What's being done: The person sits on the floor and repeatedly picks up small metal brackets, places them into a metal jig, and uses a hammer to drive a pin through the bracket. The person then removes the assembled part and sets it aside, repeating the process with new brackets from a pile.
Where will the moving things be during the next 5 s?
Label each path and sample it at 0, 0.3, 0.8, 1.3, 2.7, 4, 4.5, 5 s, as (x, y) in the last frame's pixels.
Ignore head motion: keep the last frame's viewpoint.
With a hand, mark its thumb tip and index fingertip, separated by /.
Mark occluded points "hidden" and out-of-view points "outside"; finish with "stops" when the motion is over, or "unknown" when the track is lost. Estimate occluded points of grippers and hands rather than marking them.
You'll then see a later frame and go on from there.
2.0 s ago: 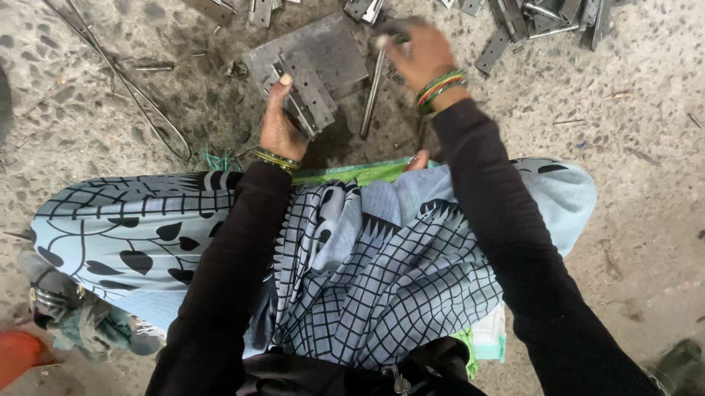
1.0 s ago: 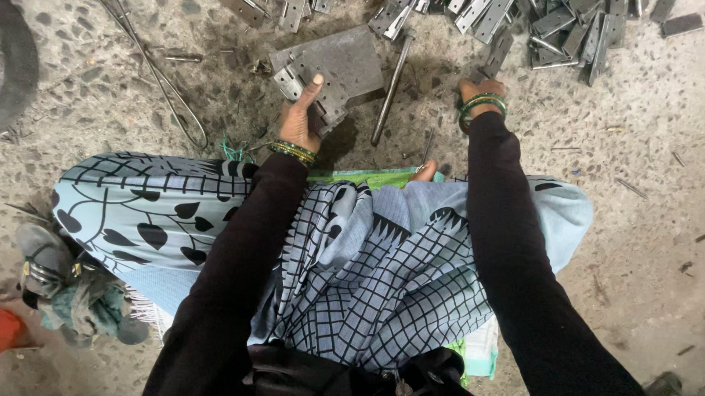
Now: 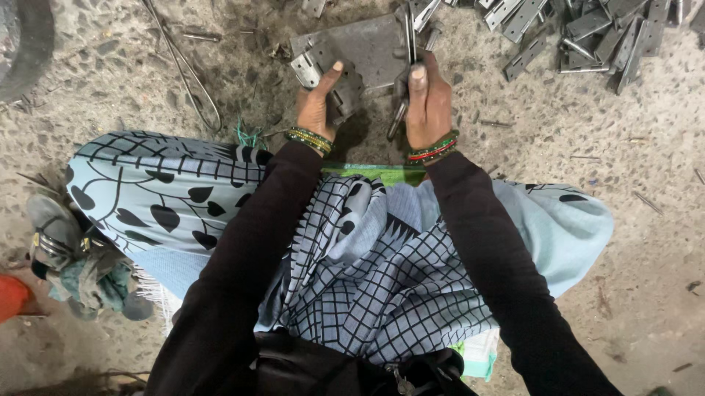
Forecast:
metal-handled hammer: (400, 112) (400, 112) (400, 112) (400, 112) (400, 112) (400, 112) (400, 112) (411, 79)
stack of metal hinges: (323, 77) (326, 80) (323, 78) (327, 79) (344, 90) (335, 88) (335, 70) (364, 57)
metal hinge: (409, 42) (371, 65) (359, 85) (355, 84) hidden hidden hidden hidden
metal hinge: hidden hidden hidden hidden hidden (393, 78) (371, 81) hidden
left hand: (339, 73)/(333, 68) (346, 77)/(335, 70) (346, 76)/(337, 64) (344, 76)/(335, 68) (346, 85)/(341, 72) (340, 73)/(333, 74) (354, 78)/(343, 61) (386, 81)/(371, 40)
right hand: (415, 80)/(409, 71) (387, 87)/(389, 87) (373, 89)/(373, 84) (366, 97)/(373, 85) (491, 49)/(520, 40) (403, 72)/(411, 77) (367, 105)/(368, 77) (400, 95)/(418, 90)

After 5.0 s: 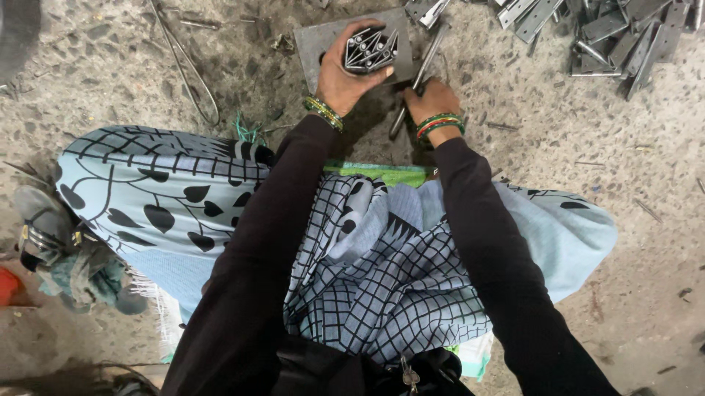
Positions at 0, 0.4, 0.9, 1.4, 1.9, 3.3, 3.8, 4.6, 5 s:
metal-handled hammer: (420, 77) (514, 21) (511, 37) (431, 46) (398, 50) (427, 70) (418, 72) (401, 76) (401, 76)
bunch of metal hinges: hidden hidden hidden hidden hidden hidden hidden (426, 40) (408, 32)
left hand: (392, 77)/(378, 32) (392, 77)/(380, 36) (391, 75)/(379, 34) (390, 75)/(380, 34) (390, 76)/(382, 39) outside (297, 23)/(294, 14) (322, 44)/(320, 34) (327, 50)/(323, 44)
right hand: (404, 90)/(423, 85) (486, 78)/(474, 54) (476, 107)/(452, 97) (416, 94)/(413, 101) (425, 92)/(429, 105) (407, 117)/(417, 110) outside (414, 62)/(425, 35) (419, 59)/(413, 70)

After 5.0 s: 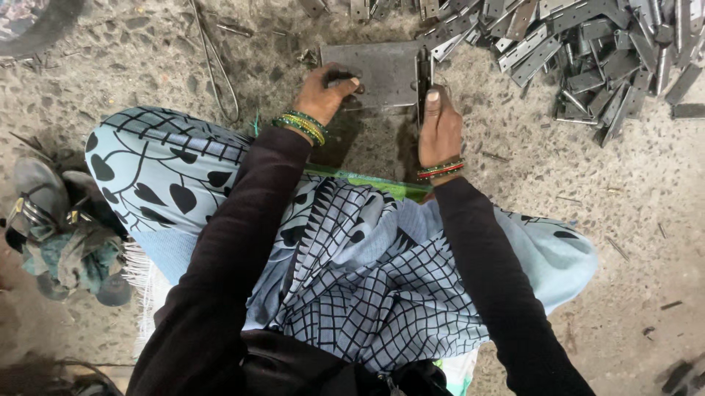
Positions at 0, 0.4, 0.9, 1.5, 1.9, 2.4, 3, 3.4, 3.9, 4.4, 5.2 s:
bunch of metal hinges: (424, 79) (364, 85) (359, 86) (355, 87) (346, 83) (338, 101) (350, 113) (361, 108) (344, 98) (338, 84) (346, 104)
metal hinge: hidden hidden hidden (431, 1) (443, 117) (408, 99) (377, 112) (392, 110) hidden hidden hidden
metal hinge: hidden hidden hidden hidden hidden hidden hidden hidden hidden (446, 13) (418, 74)
left hand: (354, 83)/(350, 78) (357, 69)/(352, 73) (361, 69)/(362, 70) (358, 70)/(358, 69) (332, 70)/(358, 61) (348, 84)/(362, 85) (373, 113)/(349, 112) (374, 111)/(355, 107) (343, 77)/(356, 82) (350, 82)/(350, 86) (364, 93)/(342, 96)
right hand: (432, 101)/(423, 110) (396, 87)/(403, 96) unknown

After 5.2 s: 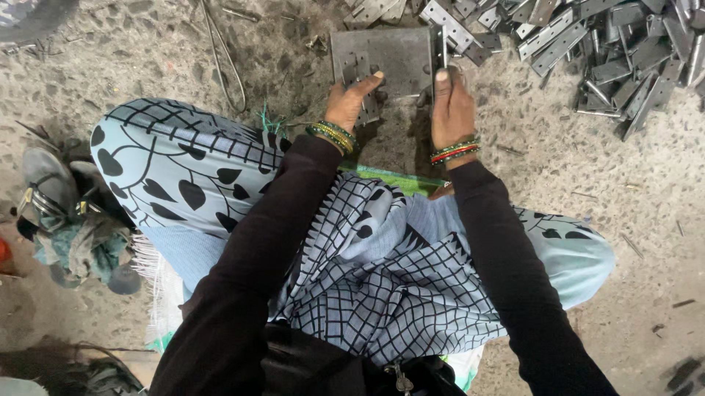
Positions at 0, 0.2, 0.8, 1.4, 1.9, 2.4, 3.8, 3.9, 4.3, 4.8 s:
bunch of metal hinges: (359, 86) (364, 89) (367, 88) (372, 77) (369, 78) (374, 79) (363, 80) (364, 81) (363, 87) (362, 89)
metal hinge: (439, 53) (422, 83) (402, 78) hidden hidden hidden hidden hidden hidden hidden
metal hinge: hidden hidden hidden (452, 18) (504, 19) (424, 68) hidden hidden hidden hidden
metal hinge: hidden hidden hidden hidden hidden hidden (456, 39) (419, 59) (413, 64) (413, 68)
right hand: (446, 82)/(442, 90) (428, 88)/(428, 93) (422, 85)/(419, 83) (461, 28)/(477, 21) (496, 45)/(512, 14) (427, 101)/(449, 73) (453, 60)/(459, 34) (429, 90)/(439, 57) (415, 101)/(431, 62) (418, 99)/(442, 65)

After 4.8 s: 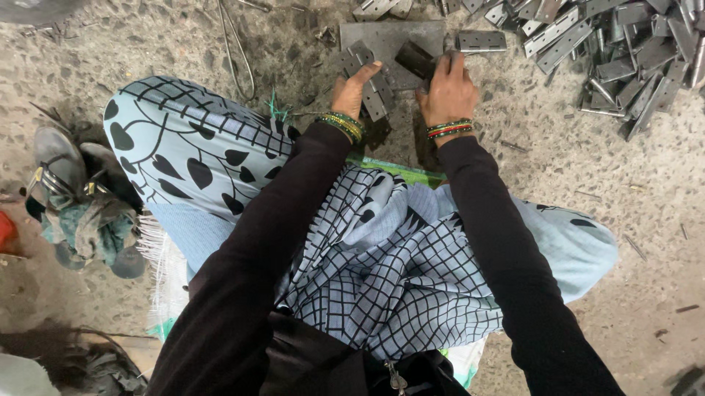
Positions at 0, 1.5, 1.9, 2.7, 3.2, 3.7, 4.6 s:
bunch of metal hinges: (366, 81) (373, 85) (378, 83) (375, 75) (370, 68) (357, 69) (348, 48)
metal hinge: (416, 61) (396, 72) (408, 69) hidden hidden hidden hidden
metal hinge: (481, 42) (481, 42) (481, 42) (473, 33) (527, 18) (421, 52) hidden
left hand: (376, 65)/(352, 76) (397, 68)/(373, 71) (396, 70)/(387, 56) (384, 61)/(387, 62) (380, 56)/(376, 53) (370, 53)/(364, 52) (348, 36)/(347, 34)
right hand: (420, 91)/(445, 58) (406, 83)/(416, 77) (428, 68)/(425, 75) (467, 43)/(473, 26) (520, 16)/(537, 7) (433, 81)/(442, 51) outside

